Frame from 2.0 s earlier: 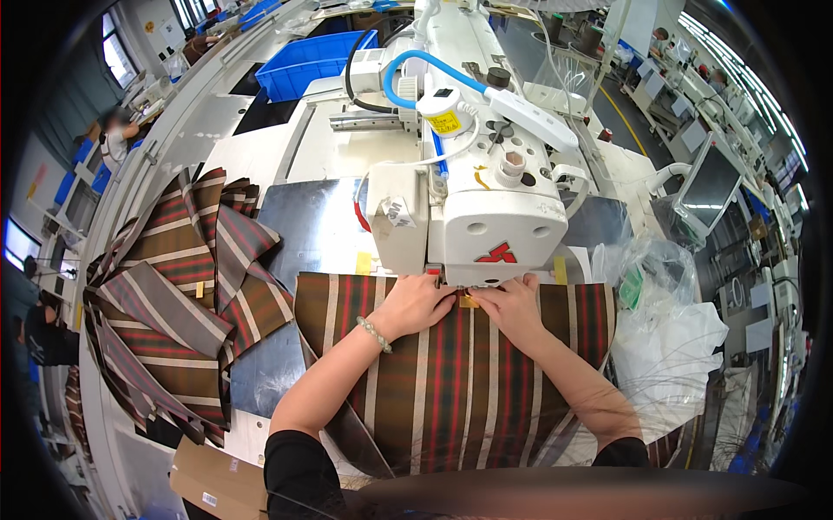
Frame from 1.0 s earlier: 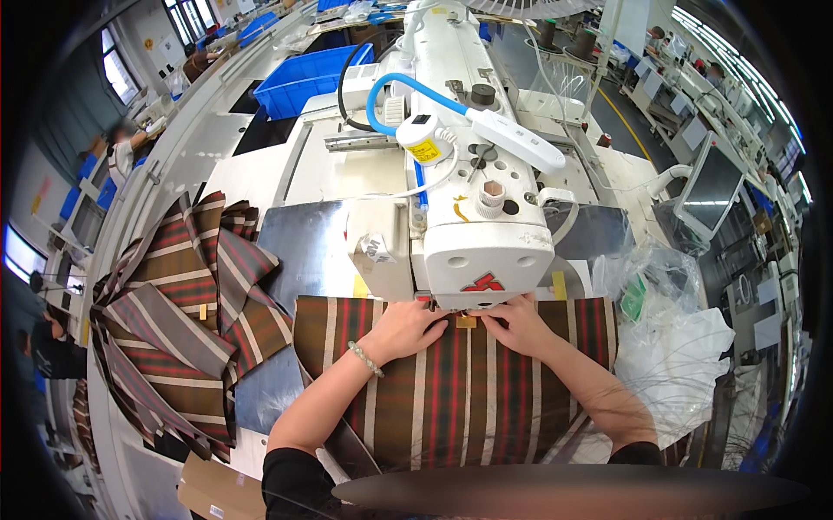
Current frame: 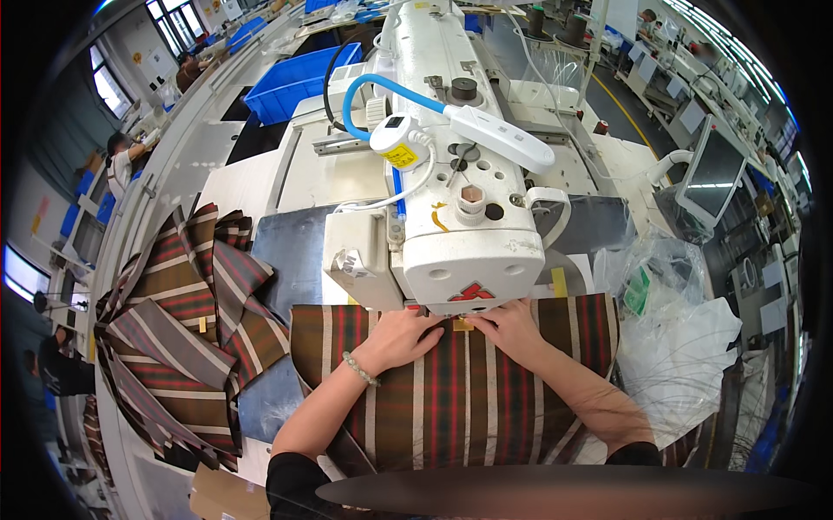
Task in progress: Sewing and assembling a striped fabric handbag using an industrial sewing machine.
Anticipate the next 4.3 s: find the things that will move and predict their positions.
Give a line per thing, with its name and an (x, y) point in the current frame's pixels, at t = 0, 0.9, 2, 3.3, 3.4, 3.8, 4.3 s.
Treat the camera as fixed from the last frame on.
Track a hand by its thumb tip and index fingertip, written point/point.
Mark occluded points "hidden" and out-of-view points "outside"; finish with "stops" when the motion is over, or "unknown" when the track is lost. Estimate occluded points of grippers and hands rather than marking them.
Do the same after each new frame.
brown and red striped fabric panel: (456, 387) (456, 389) (458, 391) (460, 392) (460, 395) (458, 428) (454, 453)
gold padlock charm with dark loop: (462, 324) (461, 323) (461, 321) (462, 315) (462, 315) (462, 343) (455, 367)
left hand: (438, 333)/(441, 319) (437, 335)/(443, 317) (432, 331)/(447, 311) (424, 306)/(412, 295) (422, 308)/(413, 303) (459, 339)/(453, 331) (450, 369)/(450, 360)
right hand: (471, 323)/(473, 317) (471, 321)/(470, 316) (469, 318)/(469, 314) (511, 294)/(526, 287) (512, 299)/(526, 293) (524, 335)/(533, 335) (500, 380)/(502, 378)

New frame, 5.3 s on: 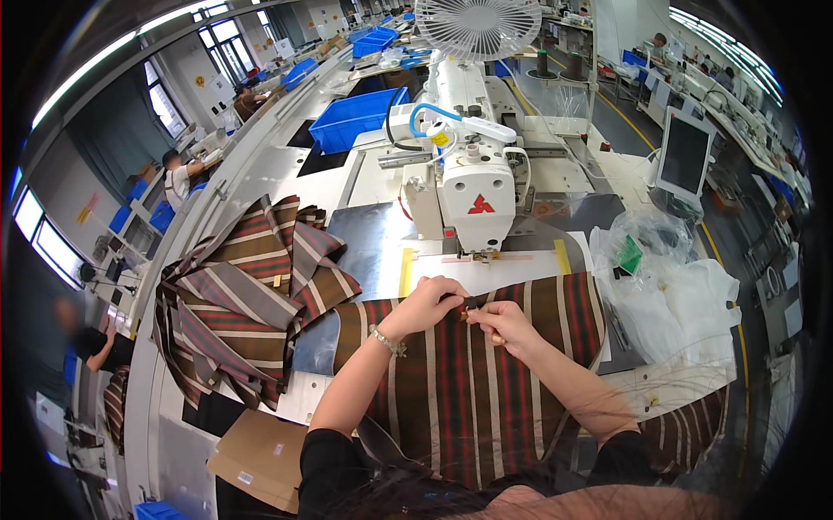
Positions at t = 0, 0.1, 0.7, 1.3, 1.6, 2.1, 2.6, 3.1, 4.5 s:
wooden-handled awl: (489, 330) (485, 330) (463, 326) (462, 330) (463, 331) hidden hidden hidden hidden
left hand: (459, 300)/(463, 298) (456, 298)/(459, 297) (460, 303)/(457, 300) (459, 306)/(455, 303) (460, 309)/(455, 305) (462, 309)/(455, 308) (460, 310)/(455, 309) (459, 308)/(457, 308) (454, 318)/(454, 306)
right hand: (470, 311)/(472, 323) (466, 310)/(467, 323) (458, 329)/(467, 336) (452, 352)/(463, 355) (452, 354)/(463, 357) (451, 358)/(461, 360) (450, 360)/(460, 361) unknown

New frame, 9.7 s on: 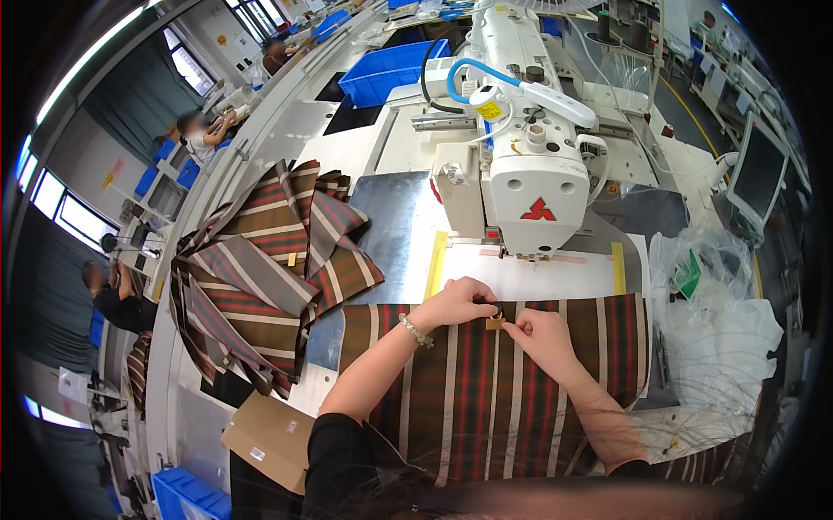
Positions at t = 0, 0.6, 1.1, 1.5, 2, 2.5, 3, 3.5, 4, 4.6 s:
brown and red striped fabric panel: (495, 389) (492, 385) (495, 385) (496, 385) (495, 383) (499, 386) (503, 406) (502, 415) (492, 422) (502, 417)
left hand: (494, 313)/(493, 307) (494, 316)/(493, 311) (498, 318)/(503, 308) (496, 312)/(505, 307) (494, 311)/(504, 306) (507, 320)/(507, 308) (497, 352)/(502, 346) (497, 400)/(499, 382) (489, 375)/(492, 406) (497, 382)/(513, 394)
right hand: (507, 327)/(522, 333) (504, 370)/(510, 358) (499, 386)/(494, 374) (500, 388)/(494, 375) (501, 386)/(495, 372) (505, 393)/(497, 379) (543, 359)/(543, 337) (540, 384)/(539, 370) (537, 403)/(535, 394) (675, 346)/(681, 342)

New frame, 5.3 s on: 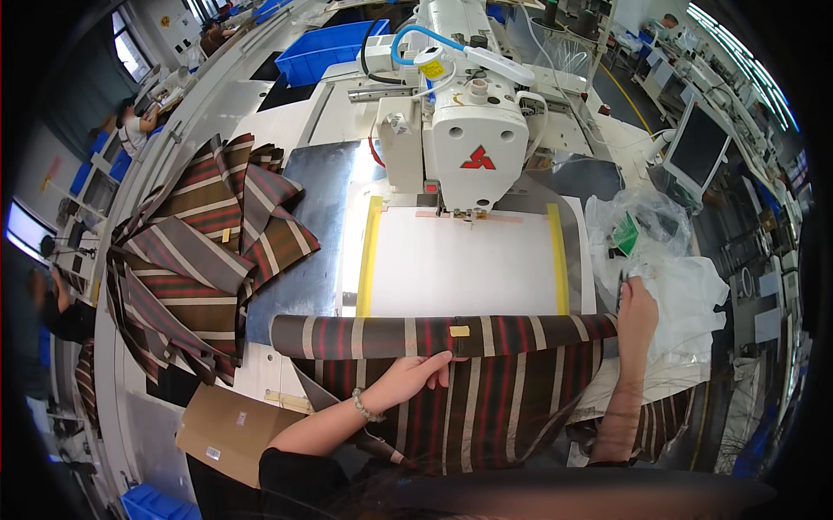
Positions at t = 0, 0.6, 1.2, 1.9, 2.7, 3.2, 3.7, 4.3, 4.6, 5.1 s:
brown and red striped fabric panel: (449, 380) (452, 382) (463, 381) (465, 380) (469, 380) stops
metal thread snips: (622, 286) (507, 387) (486, 393) (485, 390) (485, 381) (491, 384) (493, 386) (496, 387) stops
left hand: (446, 352)/(445, 383) (450, 362)/(448, 392) (460, 369)/(455, 395) (462, 373)/(457, 393) (469, 387)/(478, 376) (472, 379)/(483, 371) (473, 375)/(484, 372) (478, 376)/(481, 386) (475, 378)/(477, 384) (480, 372)/(478, 391)
right hand: (623, 293)/(628, 295) (485, 383)/(491, 356) (484, 392)/(489, 361) (487, 393)/(492, 362) (492, 385)/(493, 360) (493, 385)/(497, 362) (498, 392)/(500, 370) stops

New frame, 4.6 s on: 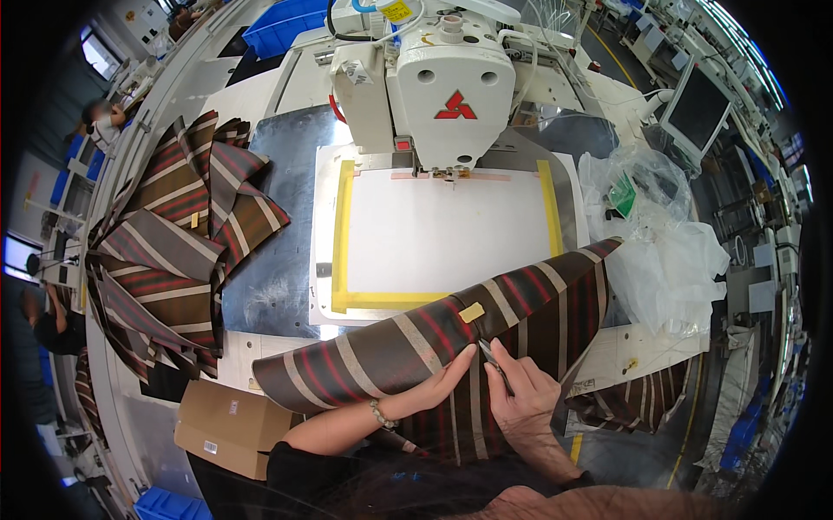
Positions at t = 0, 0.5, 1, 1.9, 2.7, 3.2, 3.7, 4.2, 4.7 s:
metal thread snips: (492, 359) (495, 361) (494, 361) (497, 362) (500, 360) (511, 362) (508, 369) stops
right hand: (490, 365)/(495, 341) (492, 367)/(497, 341) (491, 367)/(498, 343) (497, 367)/(499, 348) (503, 368)/(505, 345) (510, 367)/(512, 346) (506, 376)/(511, 349) stops

